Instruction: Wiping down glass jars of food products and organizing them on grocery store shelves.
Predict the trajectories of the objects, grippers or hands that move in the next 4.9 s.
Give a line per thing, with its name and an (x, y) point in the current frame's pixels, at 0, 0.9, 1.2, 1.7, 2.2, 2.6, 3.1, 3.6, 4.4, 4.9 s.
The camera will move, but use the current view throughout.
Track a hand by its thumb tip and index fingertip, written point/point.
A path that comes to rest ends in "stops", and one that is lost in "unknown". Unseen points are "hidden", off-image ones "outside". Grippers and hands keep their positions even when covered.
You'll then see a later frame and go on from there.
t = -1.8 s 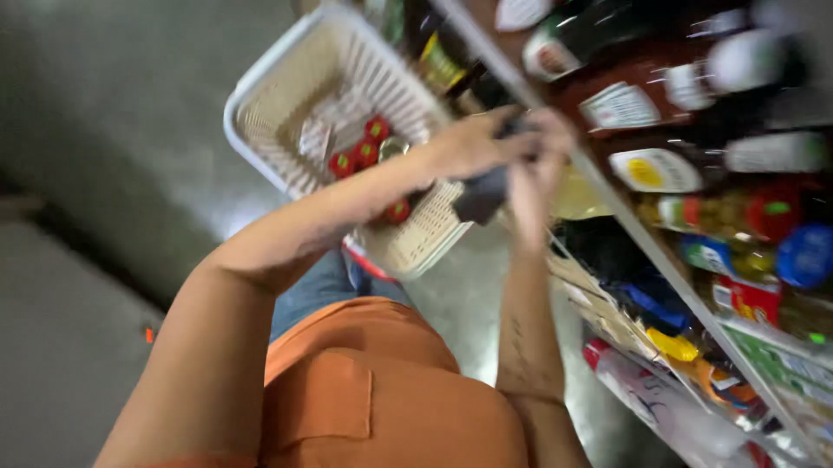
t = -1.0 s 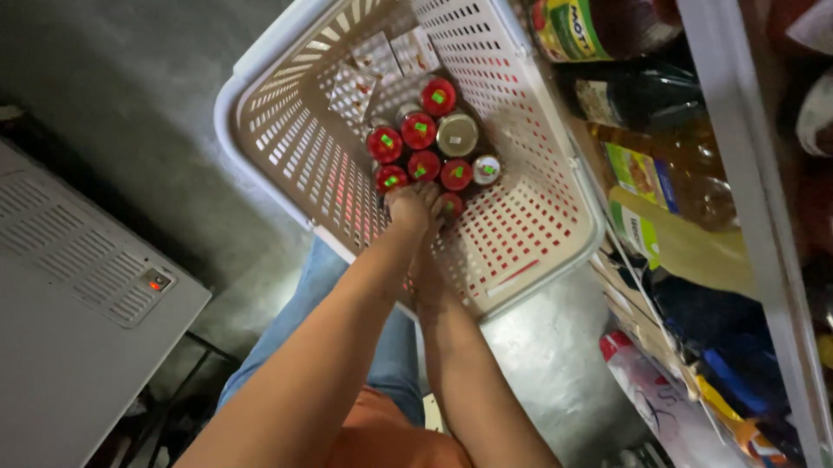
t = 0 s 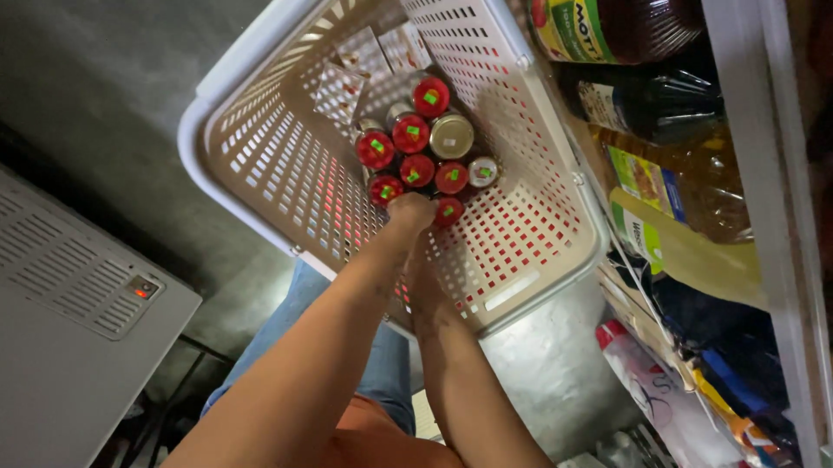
gray cleaning cloth: hidden (516, 338) outside outside outside outside outside outside outside outside
red-lidded jar with purple label: (430, 218) (493, 251) (810, 389) outside outside (728, 286) outside outside outside outside
left hand: (434, 209)/(424, 209) (476, 288)/(544, 241) (737, 438)/outside outside outside (755, 255)/(778, 229) outside outside unknown
right hand: (395, 229)/(408, 207) (509, 357)/(549, 307) outside unknown

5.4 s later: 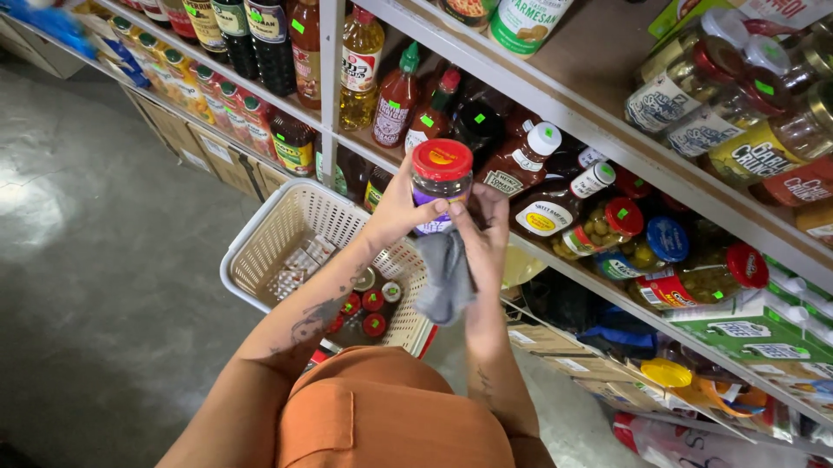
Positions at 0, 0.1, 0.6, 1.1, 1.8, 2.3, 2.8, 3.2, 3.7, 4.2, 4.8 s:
gray cleaning cloth: (444, 276) (449, 275) (450, 269) (443, 208) (538, 186) (473, 204) (460, 216) (479, 223) (461, 235) (472, 251) (494, 212)
red-lidded jar with purple label: (441, 186) (441, 186) (441, 186) (431, 197) (445, 194) (454, 196) (459, 193) (469, 200) (470, 197) (480, 190) (470, 201)
left hand: (446, 206)/(434, 147) (443, 203)/(433, 141) (460, 210)/(444, 154) (452, 228)/(455, 178) (464, 211)/(451, 157) (459, 174)/(462, 162) (454, 161)/(456, 159) (463, 163)/(460, 163) (464, 162)/(467, 160) (469, 161)/(475, 149) (473, 172)/(472, 157)
right hand: (457, 204)/(477, 191) (458, 203)/(474, 188) (483, 197)/(491, 191) (457, 159)/(459, 138) (552, 177)/(551, 160) (490, 188)/(481, 169) (475, 209)/(484, 179) (488, 204)/(479, 186) (482, 225)/(489, 202) (507, 208)/(479, 192) (497, 189)/(492, 175)

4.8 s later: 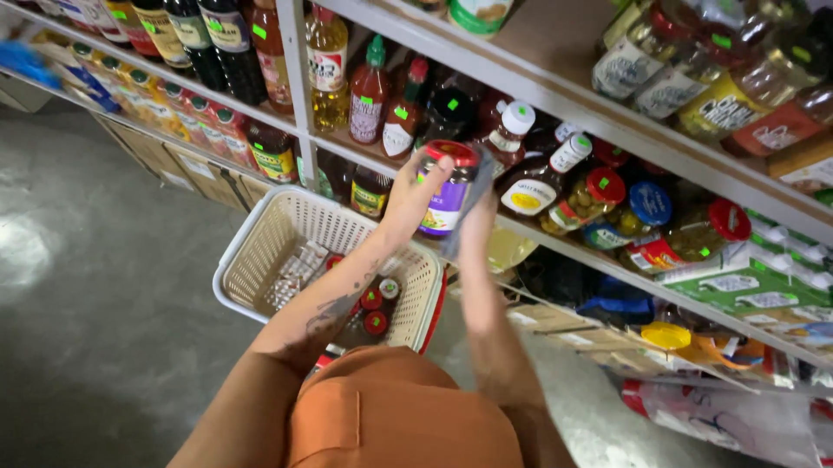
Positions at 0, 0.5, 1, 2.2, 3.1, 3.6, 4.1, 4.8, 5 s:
gray cleaning cloth: (474, 198) (445, 219) (450, 176) (462, 183) (487, 211) (485, 215) (445, 198) (470, 201) (424, 219)
red-lidded jar with purple label: (446, 189) (427, 162) (429, 176) (436, 180) (454, 168) (462, 168) (438, 193) (444, 184) (440, 173)
left hand: (444, 159)/(445, 145) (415, 145)/(422, 129) (441, 174)/(421, 144) (445, 166)/(441, 149) (457, 166)/(436, 130) (459, 171)/(442, 134) (460, 224)/(456, 176) (461, 193)/(450, 156) (429, 158)/(436, 149)
right hand: (474, 174)/(468, 160) (475, 181)/(456, 160) (441, 177)/(452, 144) (467, 175)/(474, 145) (494, 203)/(489, 176) (498, 204)/(505, 187) (438, 184)/(446, 158) (467, 190)/(483, 160) (421, 221)/(445, 184)

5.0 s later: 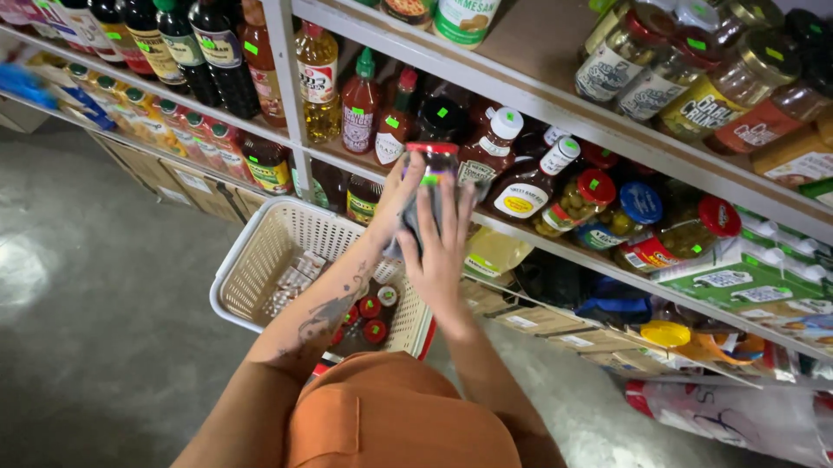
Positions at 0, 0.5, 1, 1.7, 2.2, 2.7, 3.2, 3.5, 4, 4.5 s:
gray cleaning cloth: (416, 221) (426, 221) (443, 220) (524, 184) (527, 116) (522, 73) (514, 66) (512, 72) (516, 72) (555, 85)
red-lidded jar with purple label: (432, 175) (437, 179) (432, 176) (552, 78) outside outside outside outside outside hidden
left hand: (420, 161)/(428, 153) (417, 154)/(432, 155) (394, 152)/(446, 167) (551, 97)/(550, 5) (560, 40)/outside outside outside outside outside outside
right hand: (414, 223)/(436, 186) (414, 209)/(426, 175) (432, 228)/(440, 199) (504, 125)/(560, 74) (539, 22)/outside outside/(549, 2) outside outside outside (532, 51)/(532, 48)

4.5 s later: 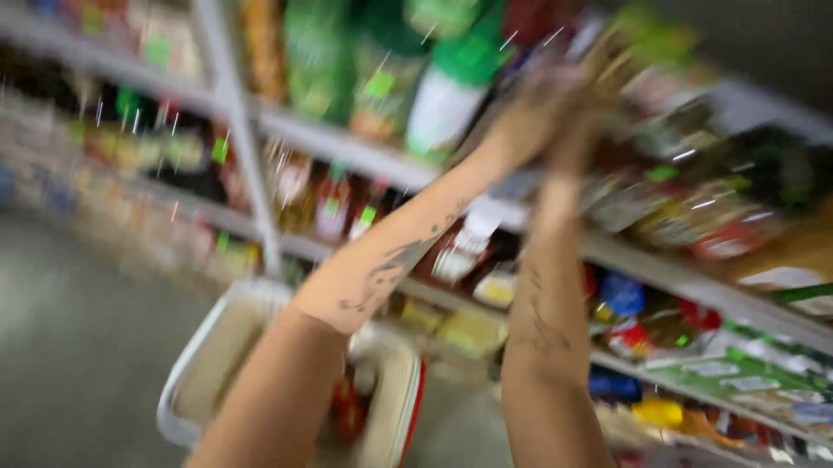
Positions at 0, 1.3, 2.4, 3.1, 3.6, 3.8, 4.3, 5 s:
gray cleaning cloth: (518, 179) (362, 393) (378, 345) (405, 293) (410, 312) (413, 290) (387, 297) (410, 303)
red-lidded jar with purple label: hidden (383, 396) (357, 286) (389, 270) (398, 275) (388, 272) (390, 270) (384, 282)
left hand: (564, 101)/(565, 73) (367, 393)/(366, 397) (371, 324)/(354, 264) (379, 262)/(387, 234) (377, 256)/(389, 236) (405, 263)/(388, 232) (387, 255)/(396, 248) (355, 236)/(397, 252)
right hand: (495, 149)/(495, 144) (371, 393)/(382, 376) (400, 352)/(372, 329) (414, 276)/(412, 253) (439, 268)/(418, 260) (435, 277)/(427, 253) (401, 297)/(412, 265) (417, 302)/(418, 271)

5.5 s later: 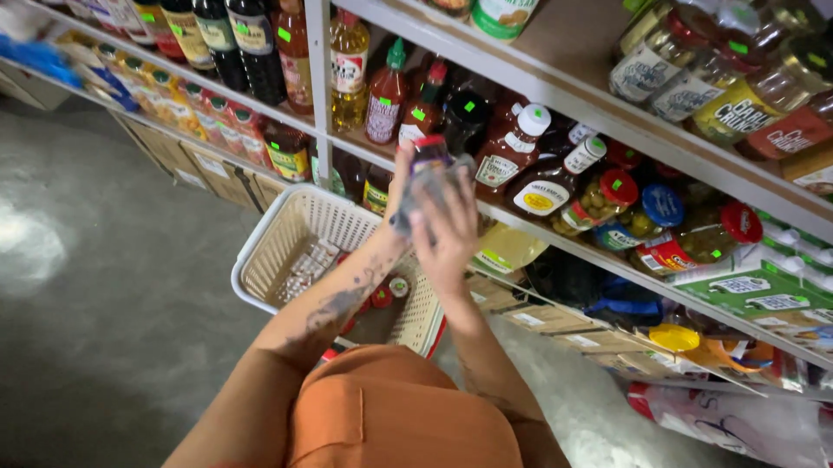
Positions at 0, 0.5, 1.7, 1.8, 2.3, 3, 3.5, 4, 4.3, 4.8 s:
gray cleaning cloth: (426, 198) (430, 204) (410, 218) (438, 199) (450, 201) (439, 214) (462, 216) (460, 205) (468, 206) (450, 206)
red-lidded jar with purple label: (429, 175) (435, 183) (418, 181) (418, 193) (424, 197) (425, 186) (437, 179) (435, 193) (438, 189) (439, 170)
left hand: (402, 149)/(450, 159) (410, 157)/(446, 171) (417, 172)/(421, 155) (416, 176)/(422, 158) (412, 168)/(429, 167) (411, 163)/(426, 181) (439, 167)/(429, 148) (430, 170)/(439, 160) (432, 167)/(441, 152) (446, 167)/(443, 148)
right hand: (435, 207)/(440, 180) (456, 198)/(471, 166) (416, 215)/(459, 171) (424, 202)/(465, 163) (446, 184)/(455, 152) (423, 207)/(435, 170) (481, 199)/(468, 175) (467, 197)/(467, 177) (477, 180)/(458, 168) (457, 203)/(481, 172)

